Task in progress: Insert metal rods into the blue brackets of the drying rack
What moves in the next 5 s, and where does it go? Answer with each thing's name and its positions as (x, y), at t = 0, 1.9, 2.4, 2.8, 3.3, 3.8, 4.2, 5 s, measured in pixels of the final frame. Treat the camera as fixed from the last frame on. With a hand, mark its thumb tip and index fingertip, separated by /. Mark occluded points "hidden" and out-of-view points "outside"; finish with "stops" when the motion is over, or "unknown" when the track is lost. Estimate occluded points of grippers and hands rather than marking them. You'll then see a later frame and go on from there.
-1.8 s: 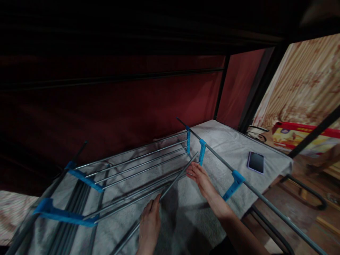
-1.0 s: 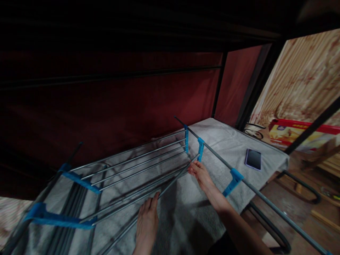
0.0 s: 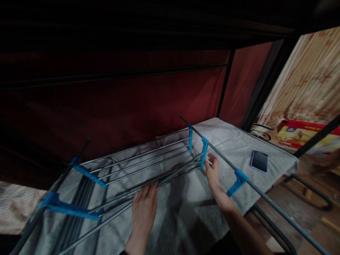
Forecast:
drying rack with blue brackets: (149, 174) (156, 172) stops
grey metal rod: (150, 191) (151, 180) (148, 178) (149, 177) stops
left hand: (154, 190)/(157, 182) (154, 182)/(158, 174) (125, 194)/(127, 187) (58, 213)/(58, 208) (67, 201)/(70, 199) (76, 203)/(70, 203) (81, 205)/(79, 206) (80, 205)/(78, 209)
right hand: (205, 160)/(208, 155) (189, 176)/(189, 163) (173, 173)/(167, 169) (174, 171)/(167, 167) (174, 171)/(167, 167) (176, 172)/(168, 169) (176, 172)/(168, 169) (173, 174)/(168, 170)

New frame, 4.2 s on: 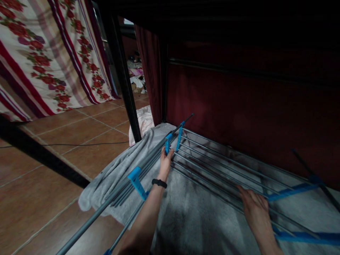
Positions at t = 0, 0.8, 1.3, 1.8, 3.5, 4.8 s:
drying rack with blue brackets: (221, 175) (220, 176) (220, 176) (219, 175) (220, 178) (222, 183)
grey metal rod: (223, 178) (222, 178) (222, 178) (221, 177) (223, 178) (238, 187)
left hand: (173, 149)/(170, 148) (174, 149)/(170, 150) (174, 150)/(171, 148) (172, 149)/(172, 148) (171, 164)/(172, 148) unknown
right hand: (245, 200)/(237, 187) (241, 199)/(236, 189) (241, 198)/(237, 188) (240, 196)/(235, 187) (238, 199)/(238, 186) (218, 238)/(210, 221)

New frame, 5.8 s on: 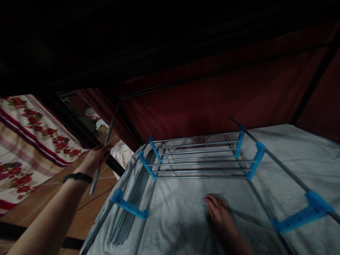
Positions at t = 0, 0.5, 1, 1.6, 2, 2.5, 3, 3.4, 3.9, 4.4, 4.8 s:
drying rack with blue brackets: (200, 166) (200, 166) (200, 166) (200, 166) (200, 166) (200, 166) (190, 167) (191, 168) (191, 168) (191, 168) (196, 168)
grey metal rod: hidden (187, 151) (190, 211) (194, 206) (195, 203) (185, 205) stops
right hand: (213, 209)/(204, 201) (214, 208)/(206, 202) (221, 192)/(219, 187) (233, 197)/(231, 199) (233, 197)/(233, 201) (213, 186)/(212, 185) (152, 148)/(152, 147) (145, 142)/(145, 144) (145, 139)/(146, 146) (144, 141)/(145, 145) (171, 181)/(170, 182)

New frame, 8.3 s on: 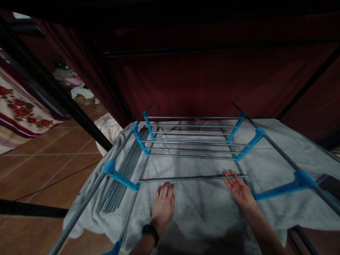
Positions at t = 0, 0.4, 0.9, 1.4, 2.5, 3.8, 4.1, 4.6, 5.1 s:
grey metal rod: (191, 178) (192, 179) (194, 182) (194, 184) (195, 179) (197, 174) (192, 173) (185, 176) (191, 176)
left hand: (170, 194)/(174, 186) (171, 194)/(174, 185) (172, 193)/(175, 185) (172, 193)/(175, 186) (174, 179)/(173, 178) (168, 170)/(168, 168) (158, 170)/(158, 167) (175, 173)/(175, 171) (184, 174)/(183, 172)
right hand: (234, 176)/(233, 173) (234, 175)/(234, 173) (233, 174)/(235, 173) (233, 173)/(235, 174) (243, 174)/(244, 174) (222, 170)/(224, 170) (226, 168)/(228, 169) (218, 171)/(219, 172) (210, 172)/(211, 172)

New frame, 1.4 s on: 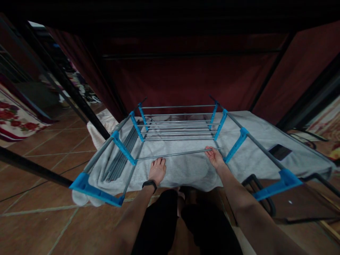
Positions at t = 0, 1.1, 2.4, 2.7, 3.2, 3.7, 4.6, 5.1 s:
grey metal rod: (180, 154) (180, 148) (182, 147) (176, 147) (171, 149) (176, 148) (157, 132) (161, 126)
left hand: (164, 165)/(166, 161) (164, 153)/(163, 153) (160, 148)/(160, 146) (151, 149)/(151, 146) (166, 149)/(165, 147) (172, 150)/(172, 148) (165, 132)/(163, 129) (164, 128)/(163, 124)
right hand: (211, 148)/(212, 147) (218, 147)/(218, 147) (202, 144)/(203, 145) (205, 143)/(206, 143) (198, 145)/(199, 145) (192, 145)/(193, 146) (190, 145)/(187, 148) (198, 139)/(195, 139)

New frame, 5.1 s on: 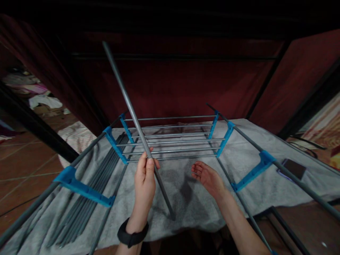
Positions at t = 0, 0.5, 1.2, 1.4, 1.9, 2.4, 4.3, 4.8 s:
grey metal rod: (149, 154) (168, 162) (178, 173) (176, 174) (185, 173) (179, 169) (176, 166) (173, 166)
left hand: (152, 157)/(151, 149) (169, 168)/(168, 160) (175, 177)/(179, 172) (173, 178)/(177, 173) (169, 179)/(175, 176) (158, 174)/(162, 174) unknown
right hand: (201, 164)/(197, 164) (200, 163)/(198, 162) (208, 157)/(207, 157) (210, 155)/(211, 157) (221, 161)/(227, 163) (219, 163)/(219, 161) (217, 156)/(221, 160) (216, 157)/(221, 160)

